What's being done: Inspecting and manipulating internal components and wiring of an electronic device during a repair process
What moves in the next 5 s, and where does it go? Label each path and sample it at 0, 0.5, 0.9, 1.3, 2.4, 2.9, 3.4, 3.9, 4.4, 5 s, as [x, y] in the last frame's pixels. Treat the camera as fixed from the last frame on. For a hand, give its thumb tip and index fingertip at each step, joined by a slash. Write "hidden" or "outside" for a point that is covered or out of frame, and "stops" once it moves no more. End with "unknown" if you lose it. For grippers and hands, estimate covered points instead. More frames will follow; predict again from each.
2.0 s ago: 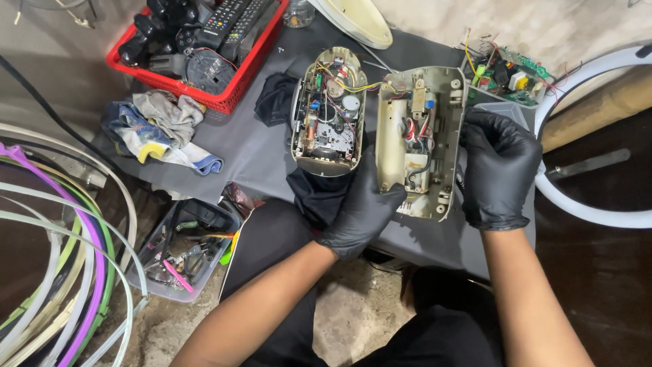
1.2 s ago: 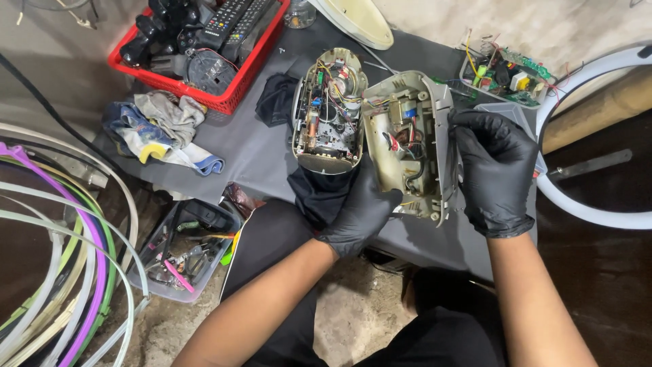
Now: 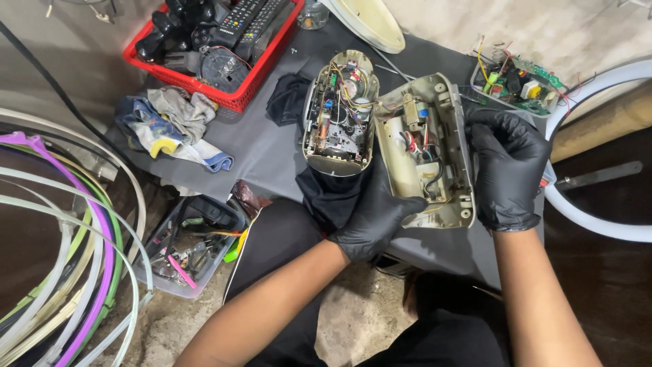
beige device rear shell with battery compartment: [426, 151] [427, 157] [430, 159] [438, 150] [440, 145] [435, 141] stops
left hand: [427, 202]/[395, 140] [425, 207]/[399, 146] [423, 204]/[401, 145] [426, 198]/[404, 133] [438, 186]/[406, 129] [435, 189]/[403, 120] [440, 185]/[402, 118] [439, 187]/[391, 121] [437, 193]/[391, 124] [434, 185]/[394, 122]
right hand: [473, 129]/[470, 116] [467, 132]/[464, 121] [503, 122]/[501, 113] [456, 151]/[451, 141] [433, 155]/[439, 144] [426, 142]/[419, 137] [419, 140]/[416, 133] [415, 140]/[413, 131] stops

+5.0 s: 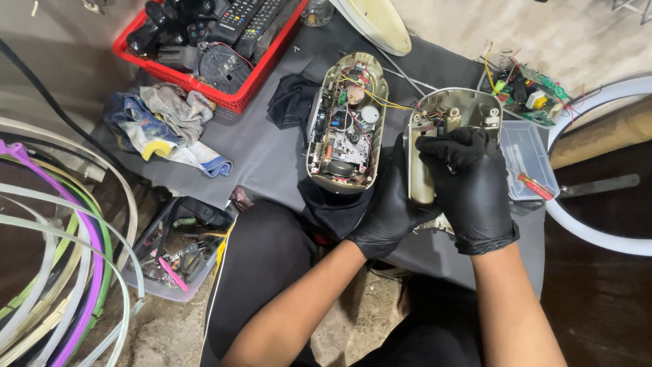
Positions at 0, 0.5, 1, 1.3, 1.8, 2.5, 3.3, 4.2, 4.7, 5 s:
left hand: [443, 200]/[404, 135] [440, 199]/[401, 130] [445, 201]/[410, 134] [449, 200]/[428, 150] [448, 196]/[427, 161] [447, 199]/[420, 144] [443, 194]/[404, 127] [446, 196]/[404, 126] [446, 200]/[407, 132] [449, 199]/[411, 132]

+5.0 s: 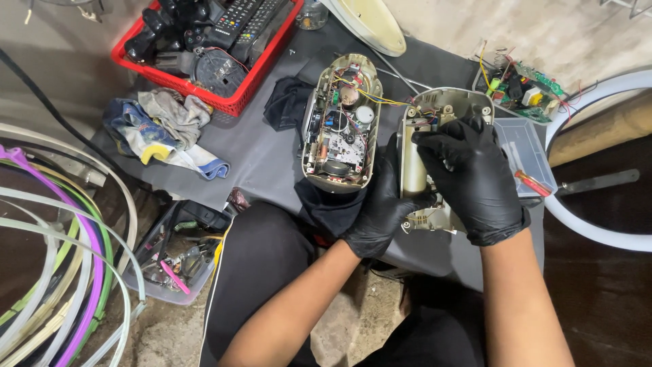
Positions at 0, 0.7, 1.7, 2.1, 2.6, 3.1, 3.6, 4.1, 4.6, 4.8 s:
left hand: [445, 197]/[406, 131] [449, 199]/[409, 131] [445, 197]/[401, 127] [439, 195]/[401, 133] [456, 201]/[420, 138] [458, 196]/[426, 137] [443, 196]/[405, 135] [434, 194]/[393, 140] [435, 187]/[388, 135] [435, 185]/[388, 136]
right hand: [419, 149]/[418, 145] [420, 150]/[423, 143] [421, 146]/[424, 146] [421, 149]/[423, 145] [421, 150]/[426, 153] [424, 147]/[431, 151] [424, 152]/[426, 148] [498, 118]/[501, 116] [481, 141]/[482, 144] [476, 144]/[477, 146]

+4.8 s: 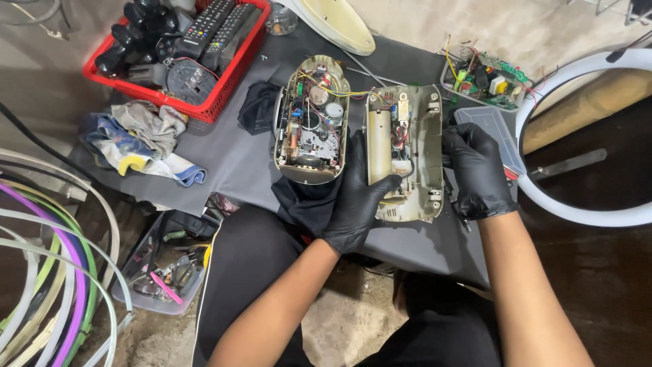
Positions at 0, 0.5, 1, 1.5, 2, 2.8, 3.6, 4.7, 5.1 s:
beige device rear shell with battery compartment: [404, 152] [401, 157] [399, 157] [380, 165] stops
oval device front half with circuitry and speakers: [312, 119] [312, 119] [312, 119] [312, 119] [307, 124] [318, 127] [314, 126] [329, 126] [338, 129]
left hand: [402, 175]/[356, 132] [401, 165]/[366, 130] [395, 191]/[380, 140] [292, 120]/[290, 101] [303, 87]/[294, 93] [313, 109]/[296, 93] [316, 114]/[303, 97] [340, 118]/[291, 61] [338, 140]/[297, 64]
right hand: [441, 133]/[442, 136] [432, 138]/[430, 144] [431, 133]/[433, 139] [381, 123]/[381, 124] [316, 170]/[313, 160] [302, 176]/[304, 170] [398, 125]/[403, 125] [425, 123]/[428, 130] [426, 134]/[435, 149]

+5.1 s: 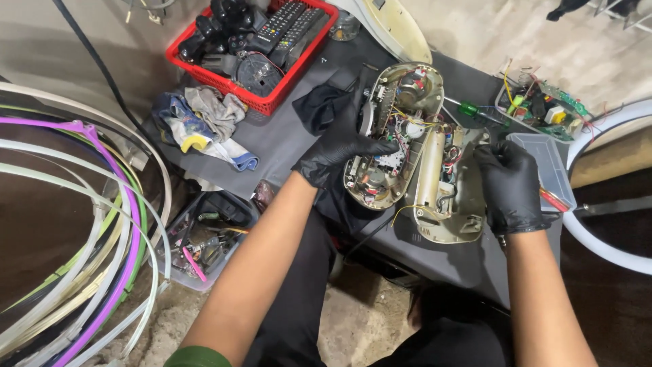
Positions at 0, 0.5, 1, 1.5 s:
right hand: [481, 153]/[488, 169] [468, 148]/[465, 144] [393, 167]/[394, 160] [377, 171]/[383, 163]

